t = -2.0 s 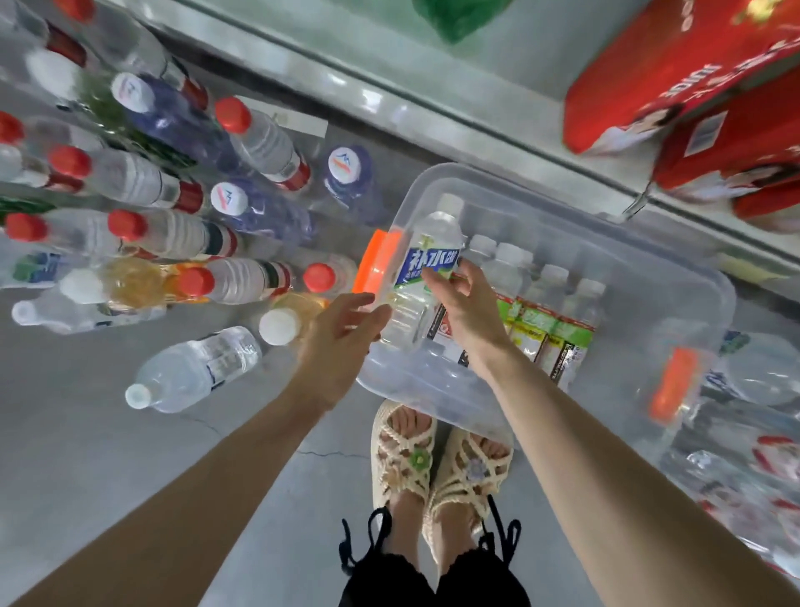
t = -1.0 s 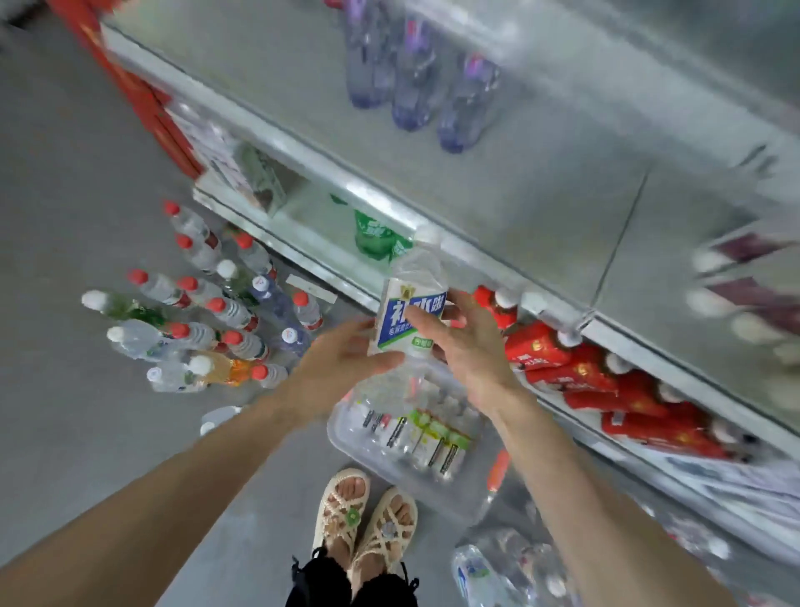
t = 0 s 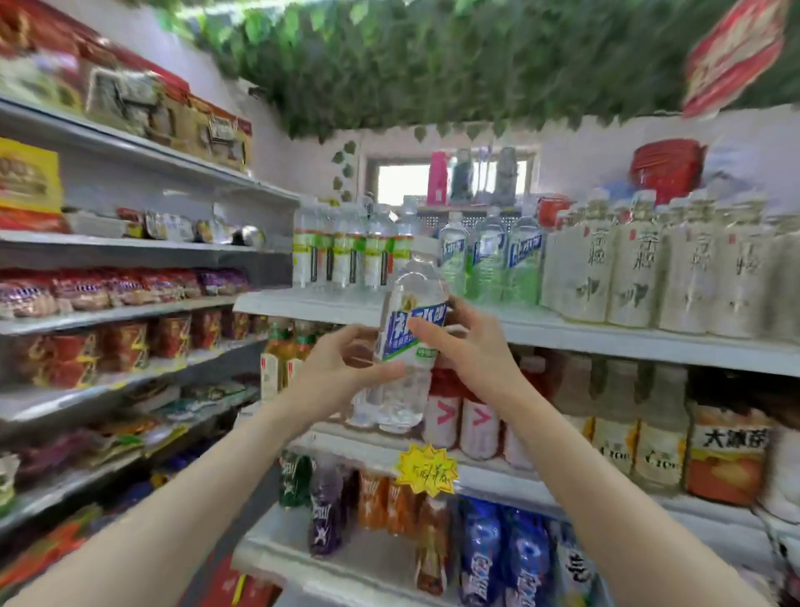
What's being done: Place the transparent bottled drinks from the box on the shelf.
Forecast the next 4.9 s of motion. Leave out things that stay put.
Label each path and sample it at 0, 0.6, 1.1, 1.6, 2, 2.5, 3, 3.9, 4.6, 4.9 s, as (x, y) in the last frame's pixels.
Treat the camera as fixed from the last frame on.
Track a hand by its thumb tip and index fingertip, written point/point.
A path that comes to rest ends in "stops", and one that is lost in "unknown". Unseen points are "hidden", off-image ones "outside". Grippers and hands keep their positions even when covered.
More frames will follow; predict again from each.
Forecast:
clear bottle with blue label: (411, 335) (406, 260) (456, 248) (453, 255) stops
left hand: (409, 366)/(394, 339) (401, 283)/(395, 263) (457, 269)/(447, 254) (451, 273)/(447, 263) (448, 272)/(448, 263) (446, 269)/(446, 262) (446, 273)/(446, 260) (443, 272)/(443, 261) (422, 247)/(417, 236) (429, 279)/(426, 259)
right hand: (405, 321)/(411, 303) (399, 248)/(409, 237) (453, 240)/(458, 230) (449, 246)/(454, 237) (450, 251)/(452, 243) (448, 252)/(450, 243) (451, 243)/(467, 239) (455, 245)/(467, 239) (452, 219)/(463, 213) (465, 257)/(473, 252)

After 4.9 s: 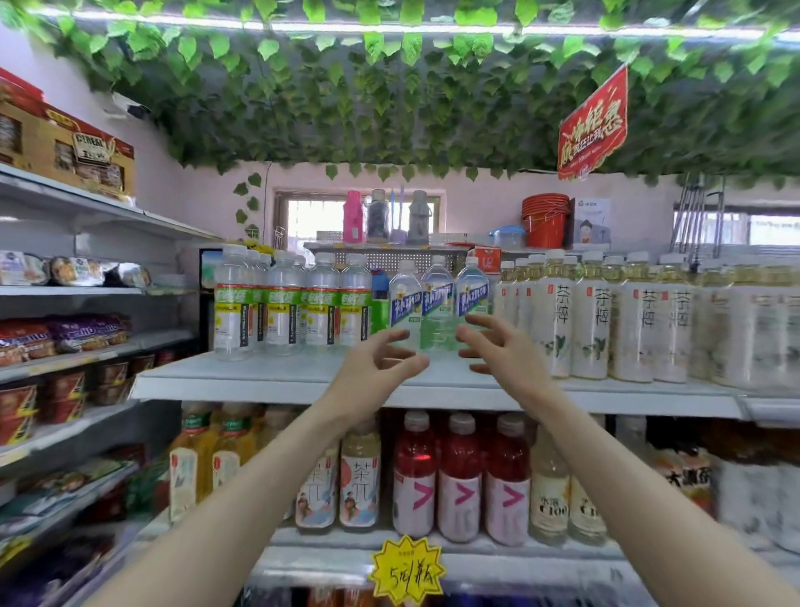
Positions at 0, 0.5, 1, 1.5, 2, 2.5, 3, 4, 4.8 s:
clear bottle with green and yellow label: hidden hidden hidden outside outside outside outside (547, 581) (291, 371)
left hand: (427, 356)/(413, 328) (589, 490)/(560, 451) outside outside outside outside outside outside/(522, 606) (302, 438)/(290, 394)
right hand: (457, 325)/(459, 317) (622, 448)/(611, 427) outside outside outside outside outside (565, 589)/(532, 499) (283, 363)/(311, 308)

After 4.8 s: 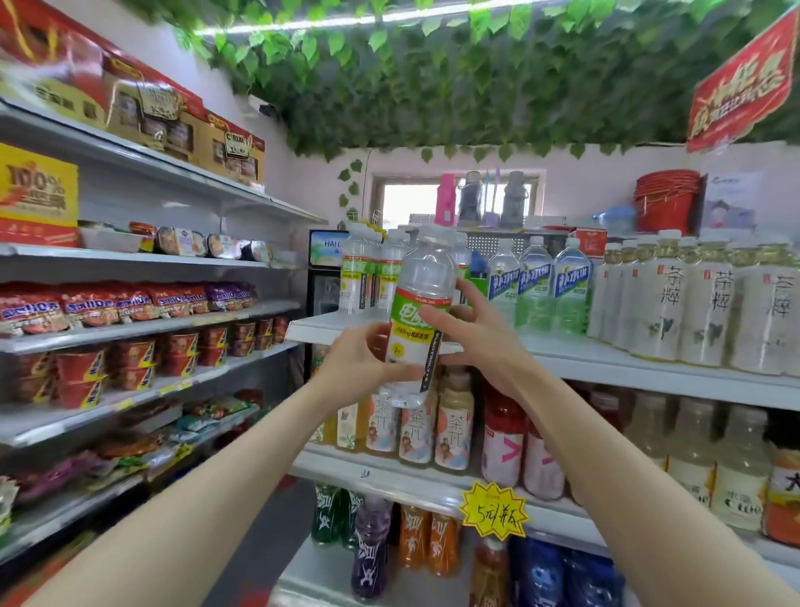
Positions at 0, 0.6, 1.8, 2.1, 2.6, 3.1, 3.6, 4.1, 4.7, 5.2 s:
clear bottle with green and yellow label: (419, 318) (378, 263) (380, 274) stops
left hand: (426, 367)/(416, 336) (379, 298)/(373, 281) (369, 308)/(366, 285) (367, 305)/(364, 289) (367, 303)/(367, 286) (369, 297)/(365, 284) (454, 319)/(447, 297) (788, 494)/(732, 438) outside outside
right hand: (417, 308)/(435, 271) (373, 258)/(385, 234) (379, 279)/(401, 257) (380, 281)/(401, 260) (382, 281)/(403, 260) (386, 278)/(407, 259) (490, 303)/(503, 289) outside outside outside

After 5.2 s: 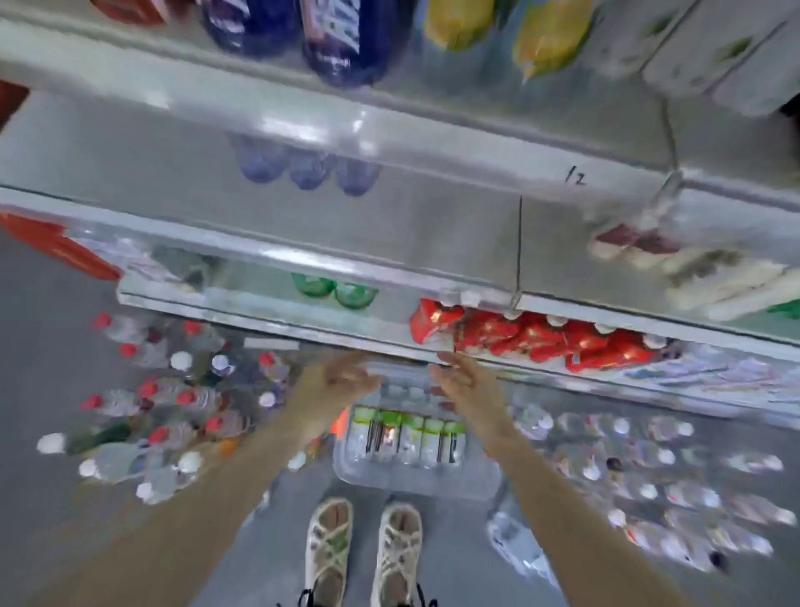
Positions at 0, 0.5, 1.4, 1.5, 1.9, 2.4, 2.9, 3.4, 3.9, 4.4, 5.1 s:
clear bottle with green and yellow label: (362, 426) (362, 426) (373, 416) (377, 414) (312, 312) hidden hidden hidden hidden hidden hidden
left hand: (385, 388)/(370, 361) (358, 437)/(348, 425) (361, 432)/(349, 416) (366, 432)/(352, 414) (339, 382)/(315, 350) unknown
right hand: (428, 372)/(432, 357) (376, 420)/(385, 415) (366, 411)/(373, 402) (369, 408)/(377, 397) (298, 325)/(311, 289) unknown

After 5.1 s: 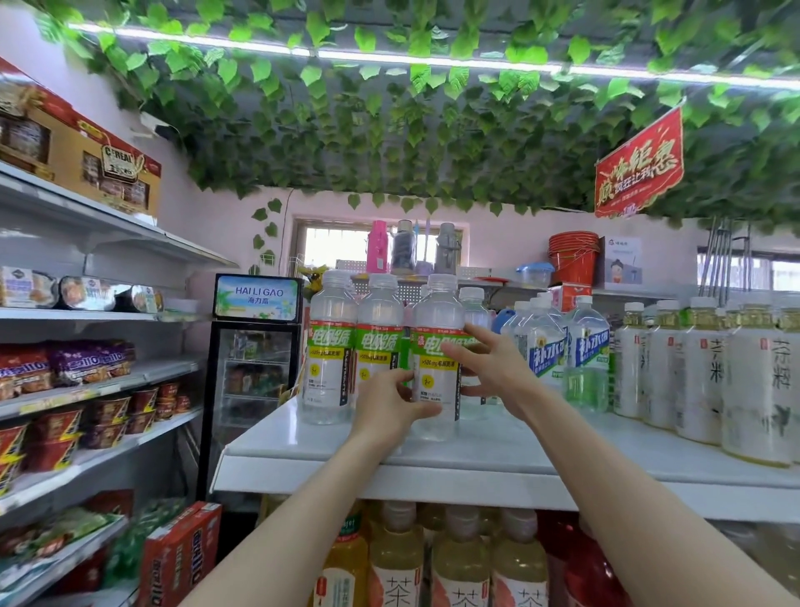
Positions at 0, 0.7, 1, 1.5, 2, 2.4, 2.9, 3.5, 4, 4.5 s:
left hand: (443, 403)/(426, 379) (432, 373)/(423, 368) (427, 365)/(423, 370) (430, 357)/(424, 371) (458, 365)/(453, 364) (755, 514)/(679, 469) outside outside outside unknown
right hand: (440, 342)/(445, 326) (470, 346)/(453, 349) (468, 348)/(445, 355) (462, 348)/(445, 353) (515, 339)/(498, 351) (769, 465)/(743, 449) outside outside outside unknown

